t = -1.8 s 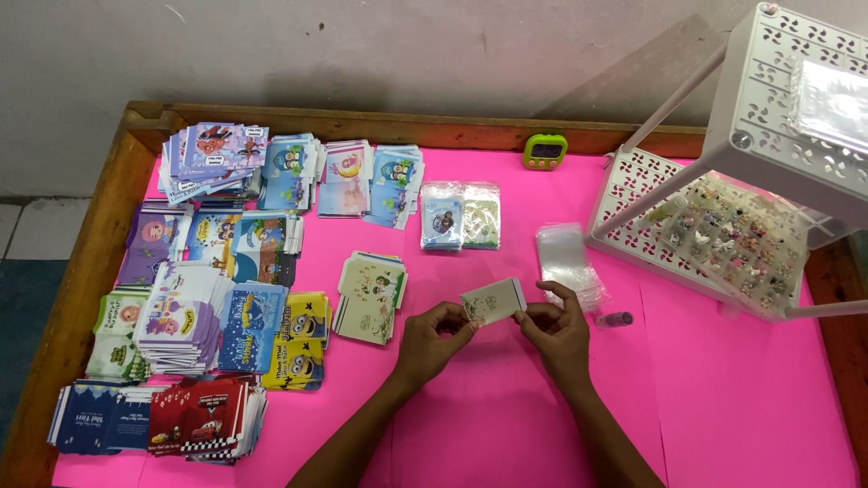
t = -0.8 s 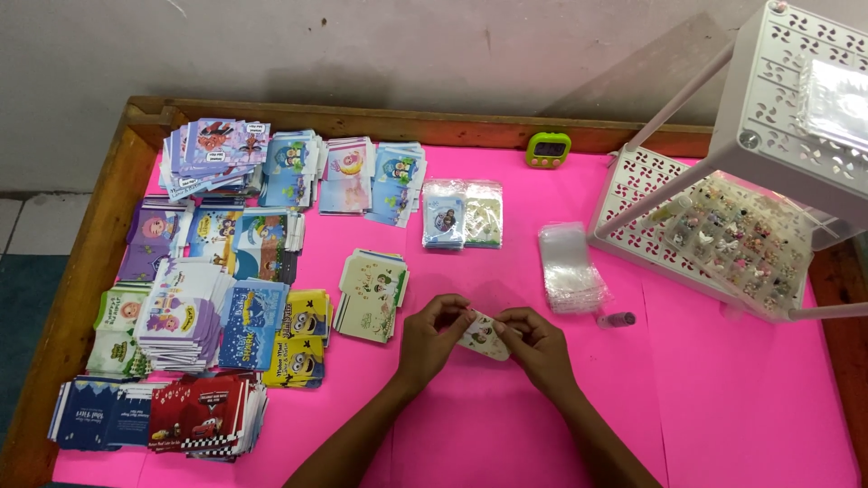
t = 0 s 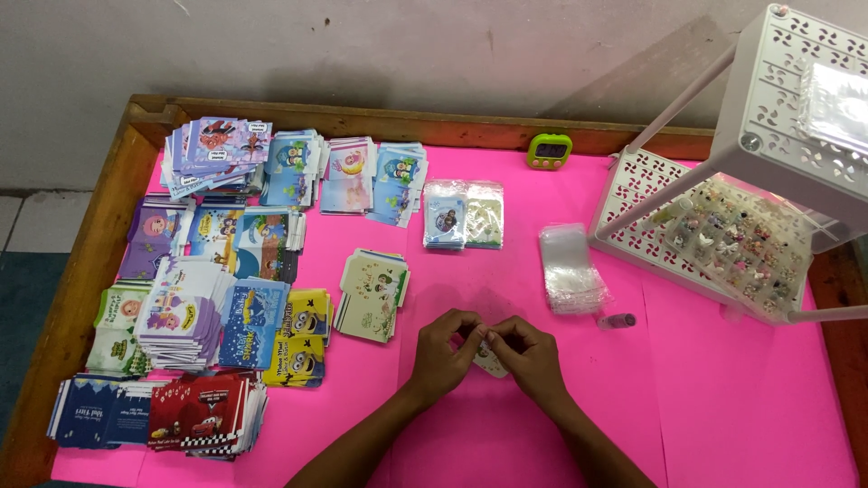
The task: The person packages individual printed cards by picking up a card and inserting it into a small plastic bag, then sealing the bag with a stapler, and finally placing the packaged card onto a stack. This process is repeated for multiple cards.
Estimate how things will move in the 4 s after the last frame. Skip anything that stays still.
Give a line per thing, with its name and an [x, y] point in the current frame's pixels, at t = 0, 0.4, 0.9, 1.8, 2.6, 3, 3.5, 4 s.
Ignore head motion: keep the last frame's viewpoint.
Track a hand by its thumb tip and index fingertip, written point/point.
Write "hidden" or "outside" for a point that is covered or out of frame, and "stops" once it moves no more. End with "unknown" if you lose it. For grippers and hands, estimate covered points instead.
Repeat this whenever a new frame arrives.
pale green printed card envelope: [488, 357] [475, 336] [480, 331] [500, 309] [495, 320] [496, 321] [481, 324] [482, 318]
small clear plastic bag: [571, 268] [571, 268] [571, 268] [571, 268] [571, 268] [565, 268] [491, 300] [433, 292]
left hand: [480, 324]/[484, 327] [457, 305]/[463, 311] [459, 303]/[463, 307] [489, 324]/[480, 317] [481, 322]/[470, 304] [478, 325]/[475, 315] [481, 334]/[473, 298] [435, 297]/[442, 279]
right hand: [489, 337]/[486, 336] [498, 335]/[499, 335] [502, 328]/[500, 320] [494, 334]/[513, 299] [552, 298]/[566, 274] [541, 302]/[559, 282] [481, 343]/[491, 301] [488, 331]/[499, 297]

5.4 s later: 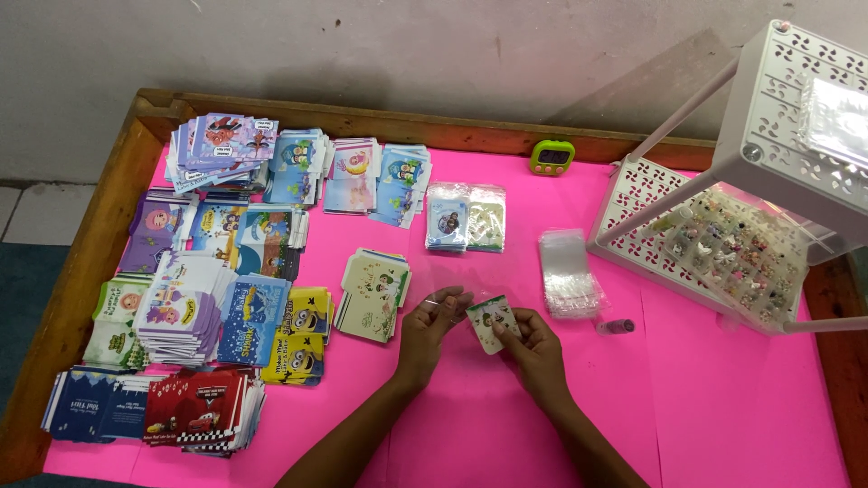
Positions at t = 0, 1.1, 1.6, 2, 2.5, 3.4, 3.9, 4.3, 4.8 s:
small clear plastic bag: [450, 304] [487, 325] [468, 305] [495, 314] [488, 303] [497, 308] [500, 318] stops
left hand: [452, 303]/[462, 290] [473, 322]/[477, 305] [478, 326]/[473, 304] [469, 318]/[473, 311] [476, 325]/[470, 303] [474, 325]/[473, 306] [481, 333]/[483, 325] [476, 327]/[480, 315] [471, 322]/[472, 314]
right hand: [501, 331]/[500, 316] [493, 344]/[493, 325] [497, 342]/[499, 316] [509, 335]/[513, 313] stops

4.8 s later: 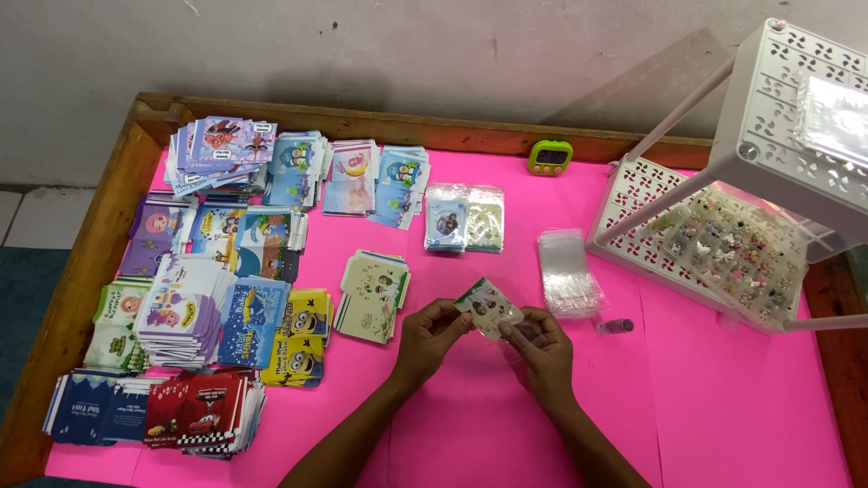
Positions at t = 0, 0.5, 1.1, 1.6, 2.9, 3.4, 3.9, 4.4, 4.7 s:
pale green printed card envelope: [488, 308] [476, 309] [488, 305] [486, 309] [525, 352] [501, 311] [466, 339] [484, 304] [497, 314]
small clear plastic bag: [499, 319] [490, 312] [490, 293] [486, 301] [531, 340] [502, 303] [463, 333] [483, 296] [495, 305]
left hand: [468, 322]/[469, 314] [461, 308]/[463, 302] [466, 321]/[469, 310] [467, 322]/[466, 312] [501, 362]/[505, 327] [479, 328]/[474, 304] [476, 327]/[478, 319] [477, 327]/[471, 304] [481, 334]/[483, 317]
right hand: [506, 334]/[517, 313] [529, 317]/[527, 296] [508, 331]/[507, 323] [507, 331]/[506, 326] [526, 326]/[521, 316] [516, 327]/[512, 317] [487, 347]/[479, 336] [510, 330]/[504, 318] [495, 340]/[500, 320]

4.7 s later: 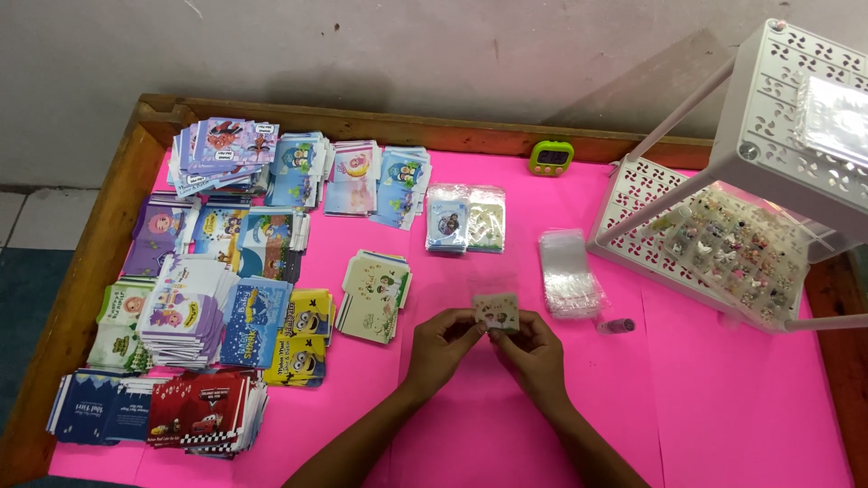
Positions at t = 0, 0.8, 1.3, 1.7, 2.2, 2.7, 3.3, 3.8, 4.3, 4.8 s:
pale green printed card envelope: [496, 313] [504, 253] [481, 228] stops
small clear plastic bag: [495, 305] [506, 242] [483, 221] stops
unfolded pale green card with white back: [373, 298] [373, 298] [373, 298] [373, 298] [373, 298] [373, 298] [366, 294] [372, 293] [473, 325] [475, 313]
left hand: [482, 333]/[483, 316] [482, 323]/[483, 312] [488, 339]/[491, 323] [489, 340]/[492, 324] [490, 342]/[493, 326] [490, 343]/[494, 327] [413, 294]/[393, 272] [394, 288]/[390, 288] [464, 320]/[465, 321] [482, 336]/[481, 306]
right hand: [495, 340]/[500, 319] [526, 281]/[532, 271] [499, 252]/[507, 241] [504, 249]/[507, 238] [479, 254]/[481, 224] [475, 253]/[474, 234] [483, 334]/[482, 311] [483, 342]/[483, 320] [492, 346]/[507, 305] [503, 334]/[514, 318]

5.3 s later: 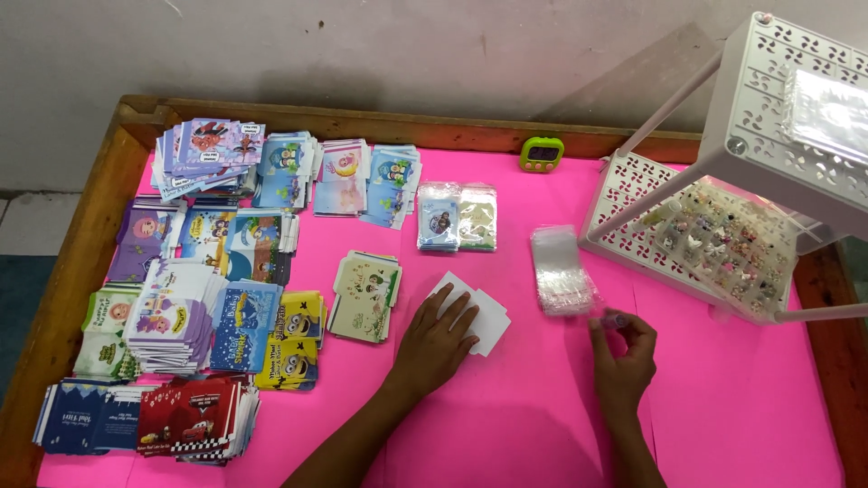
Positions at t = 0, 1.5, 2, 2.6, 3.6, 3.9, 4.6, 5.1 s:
small purple glue stick: [614, 320] [510, 324] [495, 310] [507, 344] [508, 325] [492, 307] [507, 330] [511, 342]
right hand: [595, 324]/[618, 317] [493, 321]/[504, 316] [483, 308]/[492, 304] [499, 341]/[507, 336] [491, 322]/[502, 319] [479, 303]/[489, 301] [492, 329]/[505, 325] [498, 342]/[508, 337]

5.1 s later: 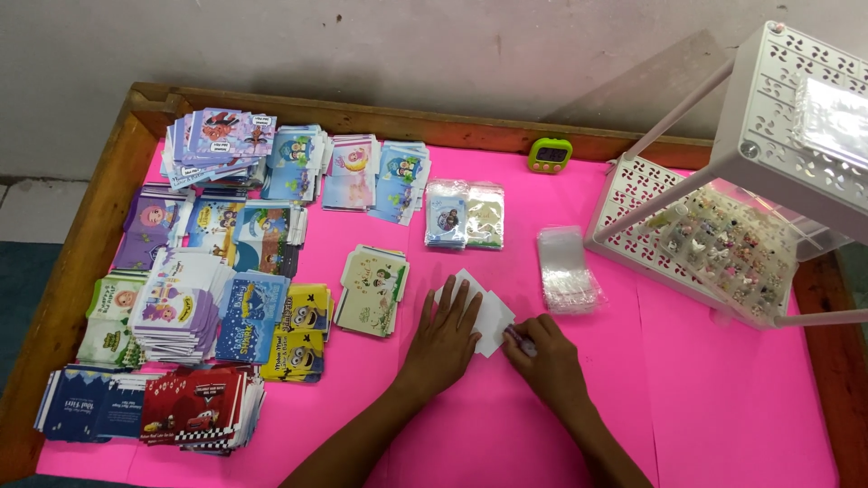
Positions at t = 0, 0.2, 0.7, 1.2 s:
small purple glue stick: [521, 340] [504, 362] [510, 308] [507, 311]
right hand: [508, 340]/[517, 335] [489, 365]/[496, 355] [495, 307]/[505, 303] [493, 310]/[503, 304]

